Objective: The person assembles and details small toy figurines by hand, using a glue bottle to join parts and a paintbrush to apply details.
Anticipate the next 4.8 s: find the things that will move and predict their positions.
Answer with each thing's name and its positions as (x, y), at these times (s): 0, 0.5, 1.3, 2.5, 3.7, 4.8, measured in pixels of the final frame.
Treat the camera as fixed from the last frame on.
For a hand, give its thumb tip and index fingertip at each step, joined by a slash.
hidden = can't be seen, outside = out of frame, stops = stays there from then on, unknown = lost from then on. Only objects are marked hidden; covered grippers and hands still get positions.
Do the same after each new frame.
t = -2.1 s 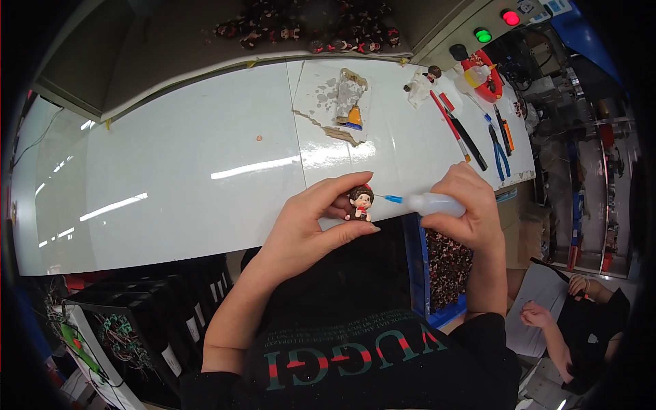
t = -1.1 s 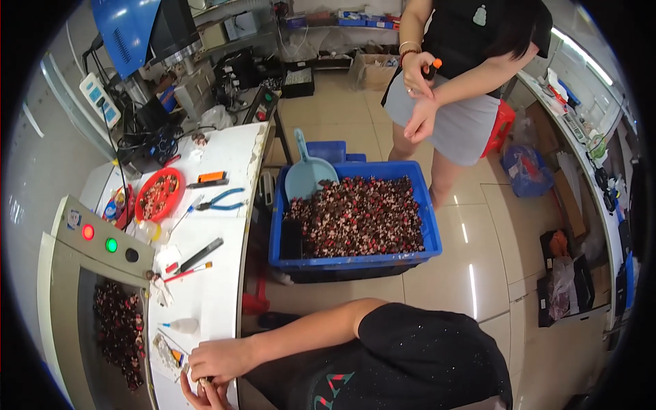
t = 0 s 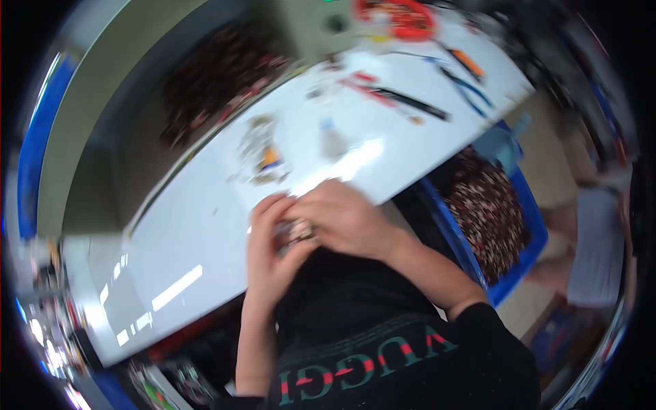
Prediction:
small brown monkey figurine: (299, 232) (298, 231) (283, 207) (262, 211) hidden (269, 237)
left hand: (314, 243)/(289, 202) (310, 249)/(287, 205) (272, 208)/(273, 185) (257, 210)/(259, 188) (259, 229)/(253, 203) (268, 237)/(262, 212)
right hand: (305, 235)/(291, 223) (302, 232)/(282, 217) (284, 226)/(280, 210) (265, 229)/(261, 211) (260, 238)/(260, 230) (275, 247)/(275, 237)

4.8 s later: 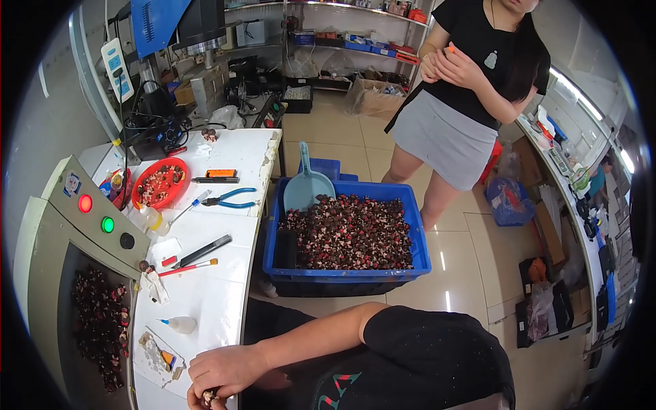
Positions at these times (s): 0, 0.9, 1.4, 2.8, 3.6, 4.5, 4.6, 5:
small brown monkey figurine: (210, 396) (220, 391) (231, 386) (250, 382) (241, 379) stops
crumpled white tissue: (155, 286) (155, 286) (155, 286) hidden hidden (185, 285) (184, 276) (254, 365)
left hand: (209, 396)/(198, 386) (217, 393)/(204, 382) (229, 384)/(217, 378) (266, 384)/(234, 378) (250, 386)/(230, 380) (259, 386)/(231, 378) (256, 386)/(228, 377) (262, 384)/(232, 373)
right hand: (217, 399)/(210, 394) (230, 394)/(221, 388) (239, 389)/(233, 383) (263, 376)/(240, 373) (251, 381)/(233, 368) (183, 293)/(176, 291) (177, 283)/(170, 278) (245, 357)/(229, 364)

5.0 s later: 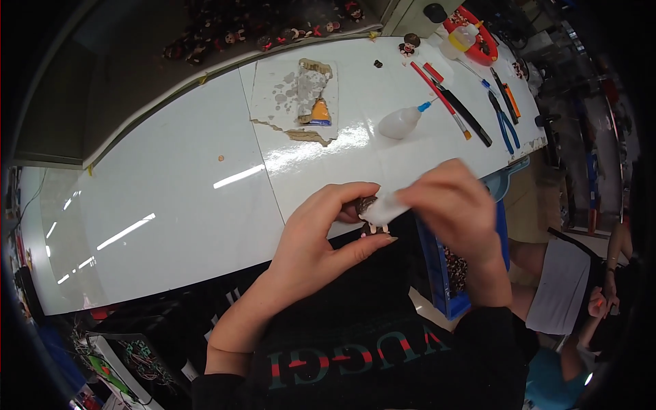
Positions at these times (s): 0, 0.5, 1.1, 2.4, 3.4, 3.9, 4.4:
small brown monkey figurine: (371, 213) (375, 213) (373, 213) (372, 207) (370, 197) stops
crumpled white tissue: (384, 209) (408, 191) (405, 176) (424, 132) stops
left hand: (384, 243)/(375, 190) (388, 238)/(375, 188) (387, 239)/(374, 188) (382, 232)/(372, 182) (353, 200)/(362, 175) (354, 193)/(363, 165) (351, 189)/(360, 160)
right hand: (422, 203)/(411, 187) (427, 199)/(418, 179) (427, 189)/(421, 175) (478, 133)/(478, 121) (372, 212)/(380, 203) (373, 212)/(384, 197) (363, 219)/(381, 191)

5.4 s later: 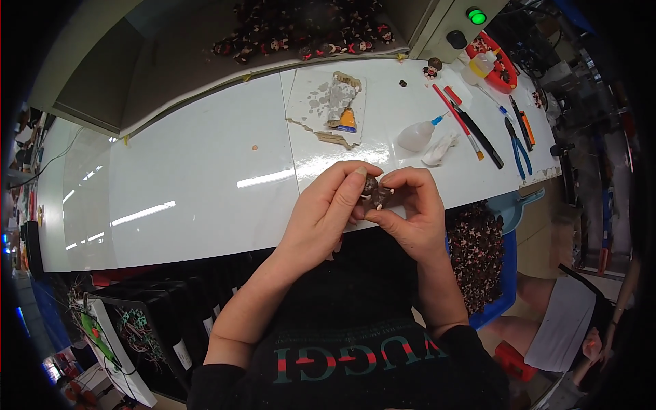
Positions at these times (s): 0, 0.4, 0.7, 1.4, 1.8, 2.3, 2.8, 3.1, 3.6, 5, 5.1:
small brown monkey figurine: (374, 192) (379, 191) (382, 190) (390, 193) (401, 199) (382, 174) (370, 196) (368, 204) (366, 207) (368, 199) (368, 191)
black craft knife: (480, 137) (480, 137) (480, 137) (480, 137) (480, 137) (485, 125) (485, 202) (416, 217) (406, 218) (485, 167) (489, 159)
left hand: (358, 175)/(373, 176) (362, 172)/(379, 175) (369, 177)/(380, 170) (391, 199)/(400, 169) (396, 189)/(408, 186) (380, 176)/(390, 162) (383, 215)/(380, 185) (384, 224)/(378, 192) (380, 226)/(374, 194) (382, 219)/(374, 187) (379, 212)/(375, 180)
right hand: (364, 218)/(387, 181) (368, 214)/(390, 181) (367, 211)/(392, 184) (384, 204)/(403, 183) (515, 162)/(516, 156) (498, 139)/(496, 123) (467, 202)/(462, 179) (408, 216)/(403, 199) (384, 221)/(393, 206) (462, 160)/(469, 145) (475, 163)/(474, 151)

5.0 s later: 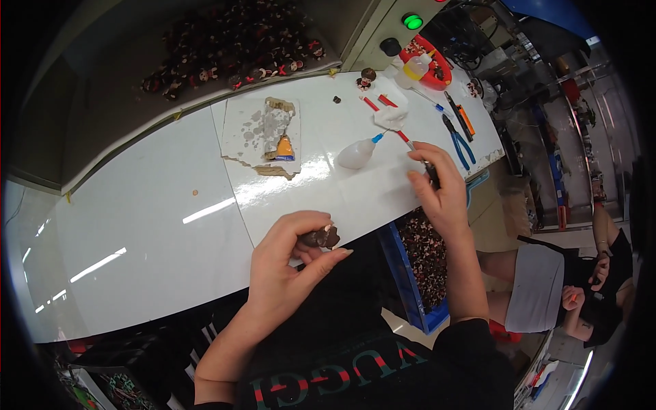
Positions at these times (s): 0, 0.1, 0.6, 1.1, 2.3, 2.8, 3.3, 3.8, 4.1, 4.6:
small brown monkey figurine: (321, 238) (320, 230) (326, 239) (323, 240) (318, 243) (333, 237) (342, 237) (333, 242) (334, 243) (342, 242)
black craft knife: (432, 172) (434, 165) (355, 238) (346, 241) (342, 240) (353, 234) (366, 236) (357, 240) (358, 240) (364, 238)
left hand: (339, 255)/(325, 224) (336, 249)/(325, 218) (327, 250)/(327, 226) (321, 250)/(321, 227) (316, 252)/(314, 232) (332, 248)/(334, 226) (338, 248)/(340, 226) (331, 253)/(333, 231) stops
right hand: (411, 174)/(415, 157) (425, 175)/(422, 163) (339, 253)/(349, 236) (334, 251)/(352, 238) (327, 253)/(347, 239) (346, 247)/(370, 233) (355, 251)/(377, 237) (344, 253)/(368, 240) stops

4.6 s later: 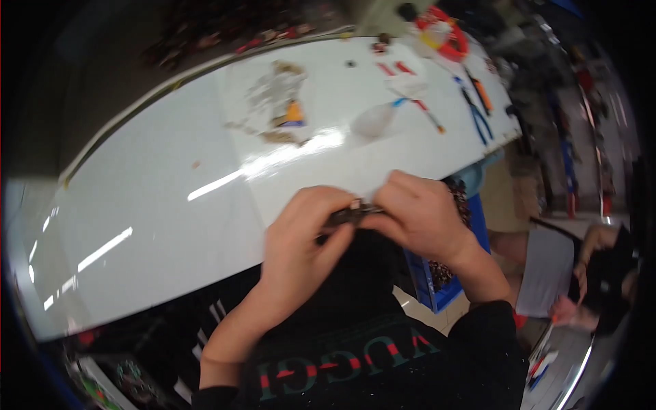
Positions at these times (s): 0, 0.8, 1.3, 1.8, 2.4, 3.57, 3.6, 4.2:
small brown monkey figurine: (350, 214) (372, 219) (412, 244) (404, 247) (391, 249) (389, 254) stops
black craft knife: (373, 209) hidden hidden hidden (404, 242) (404, 245) (405, 247) (416, 234)
left hand: (339, 227)/(342, 202) (378, 225)/(372, 206) (416, 250)/(412, 236) (406, 255)/(404, 240) (389, 258)/(393, 241) (384, 261)/(391, 244) (384, 263)/(391, 244) (384, 269)/(388, 241)
right hand: (356, 224)/(381, 209) (400, 244)/(409, 219) (440, 271)/(436, 246) (433, 266)/(439, 248) (402, 258)/(420, 241) (398, 259)/(417, 246) (400, 260)/(416, 247) (395, 253)/(397, 237)

